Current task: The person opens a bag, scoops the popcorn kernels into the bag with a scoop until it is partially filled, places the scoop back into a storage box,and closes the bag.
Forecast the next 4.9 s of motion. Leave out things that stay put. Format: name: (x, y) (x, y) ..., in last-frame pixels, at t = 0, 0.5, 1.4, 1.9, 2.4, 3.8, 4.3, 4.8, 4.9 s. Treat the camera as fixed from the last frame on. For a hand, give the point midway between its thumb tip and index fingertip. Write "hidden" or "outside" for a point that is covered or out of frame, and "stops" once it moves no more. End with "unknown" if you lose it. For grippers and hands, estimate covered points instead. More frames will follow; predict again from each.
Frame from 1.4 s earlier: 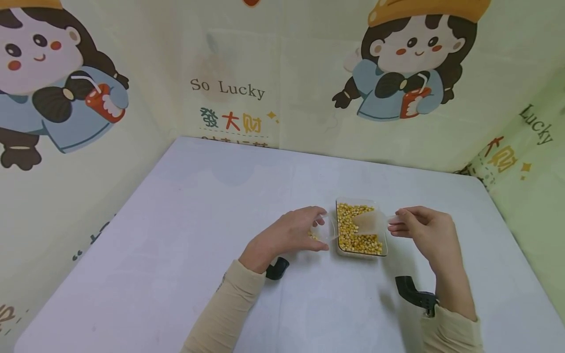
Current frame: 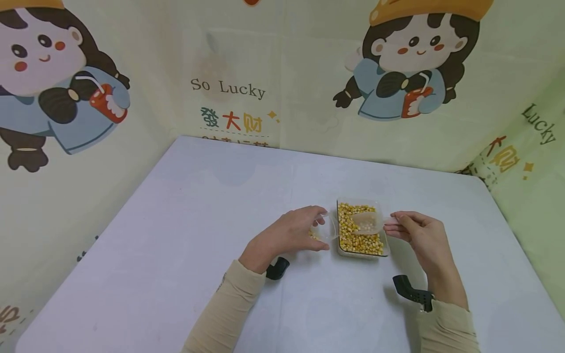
translucent plastic scoop: (371, 224) (372, 222) (375, 220) (374, 218) (374, 217) (365, 219) (358, 220) stops
right hand: (397, 215) (399, 214) (408, 214) (409, 214) (412, 212) (402, 208) (395, 209) stops

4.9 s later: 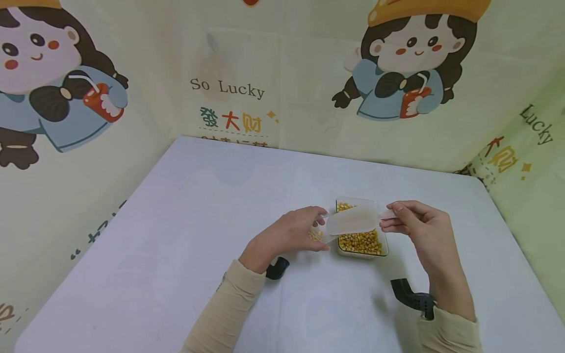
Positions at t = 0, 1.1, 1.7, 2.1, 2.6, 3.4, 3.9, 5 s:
translucent plastic scoop: (357, 220) (375, 216) (386, 217) (390, 219) (390, 220) (390, 220) (383, 222) (373, 224)
right hand: (393, 208) (414, 207) (420, 208) (423, 209) (418, 210) (416, 211) (406, 212) (400, 213)

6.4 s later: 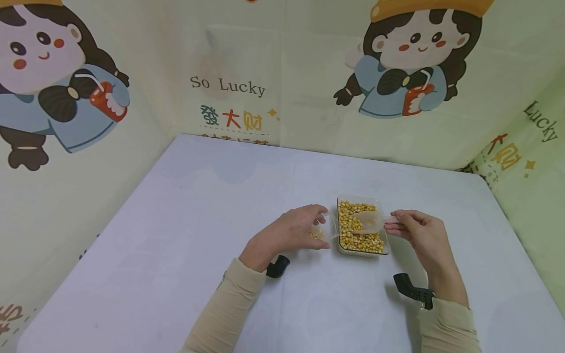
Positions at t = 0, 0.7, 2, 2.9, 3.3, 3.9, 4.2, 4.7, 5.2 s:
translucent plastic scoop: (371, 223) (372, 221) (373, 217) (375, 213) (373, 214) (363, 216) stops
right hand: (396, 215) (399, 213) (407, 211) (413, 209) (411, 207) (400, 207) stops

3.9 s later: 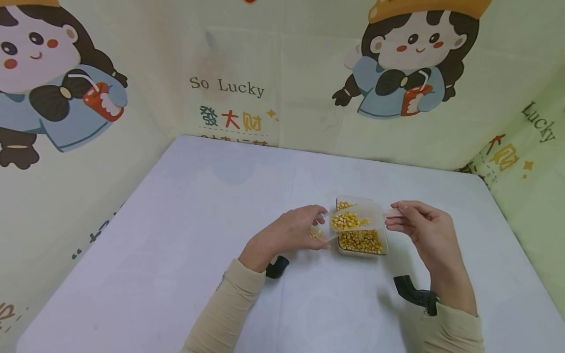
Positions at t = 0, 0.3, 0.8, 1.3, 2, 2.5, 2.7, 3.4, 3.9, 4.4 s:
translucent plastic scoop: (362, 217) (357, 217) (356, 217) (358, 217) (379, 215) (387, 220) (389, 224) (391, 228) (386, 230) (379, 231)
right hand: (399, 208) (394, 207) (392, 206) (396, 206) (417, 206) (420, 210) (422, 211) (418, 216) (409, 219) (404, 218)

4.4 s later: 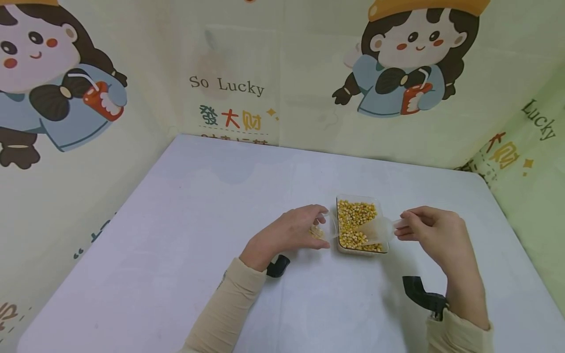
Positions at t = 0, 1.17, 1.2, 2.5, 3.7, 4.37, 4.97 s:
translucent plastic scoop: (379, 229) (371, 229) (371, 229) (371, 227) (372, 223) (373, 221) (374, 218)

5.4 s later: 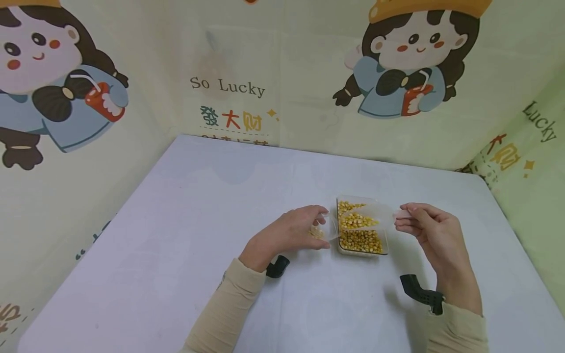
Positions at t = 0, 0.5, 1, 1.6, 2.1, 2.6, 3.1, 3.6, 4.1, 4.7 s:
translucent plastic scoop: (371, 218) (364, 218) (359, 218) (360, 217) (364, 217) (377, 212) (385, 210) (388, 209) (385, 210) (376, 212)
right hand: (409, 208) (402, 207) (399, 206) (397, 205) (401, 205) (416, 203) (419, 202) (419, 203) (412, 204) (401, 205)

